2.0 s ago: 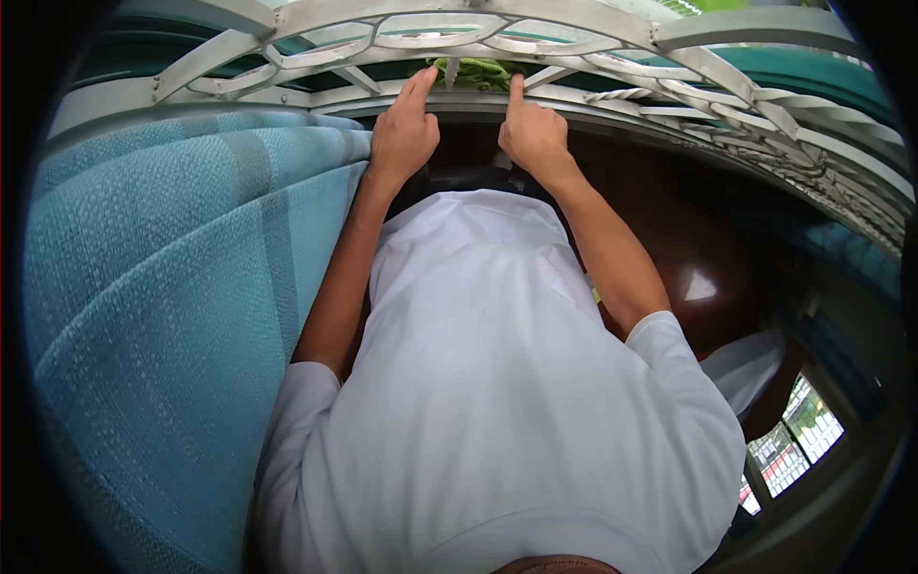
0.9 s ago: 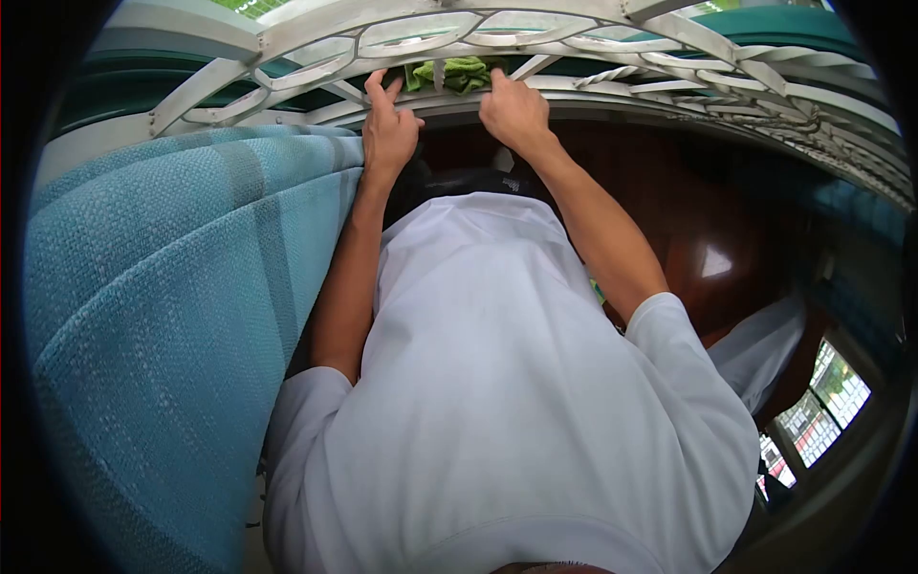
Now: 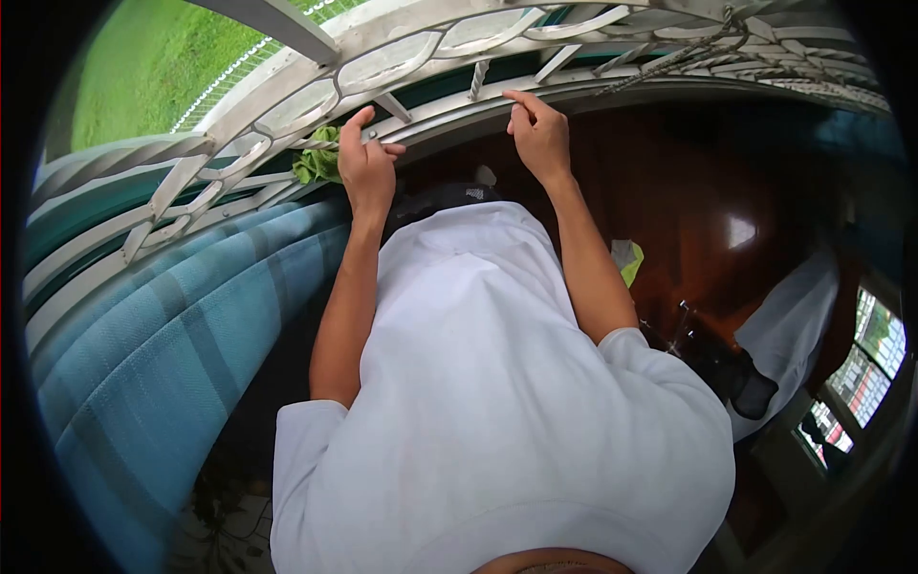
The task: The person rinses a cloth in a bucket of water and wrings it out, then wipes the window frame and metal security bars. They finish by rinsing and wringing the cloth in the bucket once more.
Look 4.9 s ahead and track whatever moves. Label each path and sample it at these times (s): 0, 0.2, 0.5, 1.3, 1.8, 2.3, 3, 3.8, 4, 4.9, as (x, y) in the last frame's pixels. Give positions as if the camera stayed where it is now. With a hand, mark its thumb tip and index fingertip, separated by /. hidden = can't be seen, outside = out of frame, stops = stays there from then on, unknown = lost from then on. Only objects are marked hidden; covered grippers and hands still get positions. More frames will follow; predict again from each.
green cleaning cloth: (318, 156) (318, 158) (334, 141) (451, 106) (448, 108) (484, 114) (462, 119) (453, 102) (460, 106) (569, 289)
left hand: (370, 139)/(368, 108) (369, 148)/(348, 124) (394, 143)/(390, 111) (396, 118)/(415, 84) (461, 126)/(448, 95) (469, 72)/(490, 64) (438, 131)/(439, 120) (462, 97)/(468, 72) (445, 109)/(443, 81) (492, 196)/(501, 192)
right hand: (520, 102)/(506, 92) (509, 81)/(494, 72) (480, 56)/(468, 68) (470, 83)/(452, 85) (524, 99)/(503, 93) (533, 94)/(515, 84) (487, 86)/(488, 87) (503, 86)/(502, 88) (487, 84)/(479, 92) (579, 318)/(582, 326)

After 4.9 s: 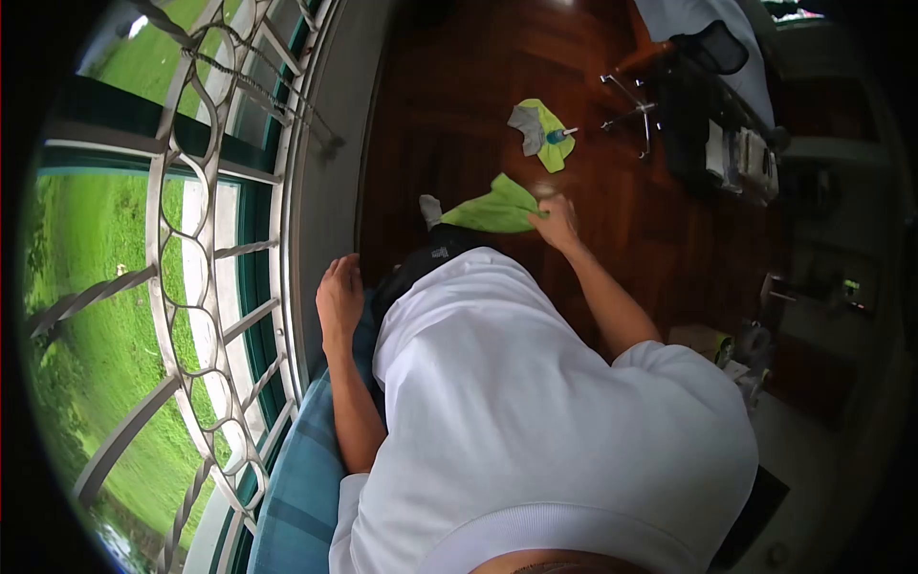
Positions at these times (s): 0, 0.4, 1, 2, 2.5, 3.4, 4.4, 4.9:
green cleaning cloth: (495, 210) (570, 293) (535, 26) outside (434, 3) outside (443, 15) (439, 2)
left hand: (352, 264)/(354, 253) (379, 218)/(378, 210) (516, 38)/(514, 28) outside (438, 4)/(430, 3) outside (440, 5)/(441, 10) outside/(435, 4)
right hand: (528, 212)/(539, 211) (566, 261)/(571, 266) (531, 44)/(535, 49) outside outside outside/(433, 2) (442, 14)/(438, 19) outside/(435, 0)

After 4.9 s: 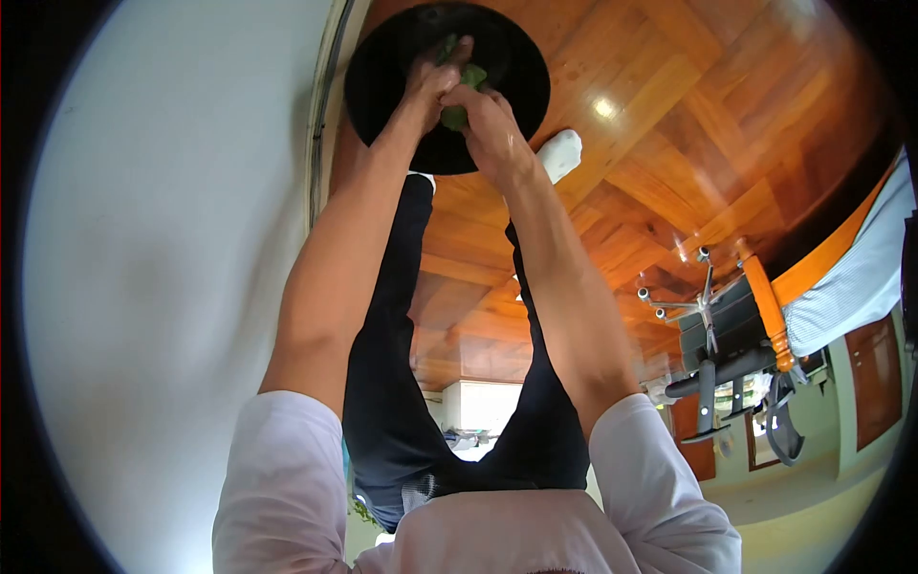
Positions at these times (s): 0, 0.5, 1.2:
left hand: (474, 42)/(464, 43) (462, 50)/(472, 44) (428, 54)/(431, 53)
right hand: (458, 79)/(446, 76) (423, 94)/(422, 86) (441, 121)/(449, 119)

